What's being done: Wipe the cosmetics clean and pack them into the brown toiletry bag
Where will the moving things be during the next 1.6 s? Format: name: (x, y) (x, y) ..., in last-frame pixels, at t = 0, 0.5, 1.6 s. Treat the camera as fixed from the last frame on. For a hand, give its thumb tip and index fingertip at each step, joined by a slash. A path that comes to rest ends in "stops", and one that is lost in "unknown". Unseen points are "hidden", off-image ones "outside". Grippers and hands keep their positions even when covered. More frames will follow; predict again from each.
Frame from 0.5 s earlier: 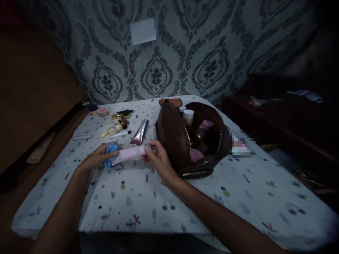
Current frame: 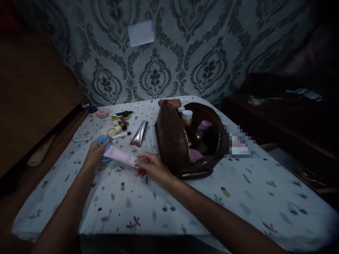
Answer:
pale pink cosmetic tube: (122, 156) (126, 154) (131, 158)
blue wiping cloth: (103, 145) (105, 141) (120, 149)
left hand: (112, 138)/(111, 140) (104, 138)/(105, 132) (120, 151)/(126, 146)

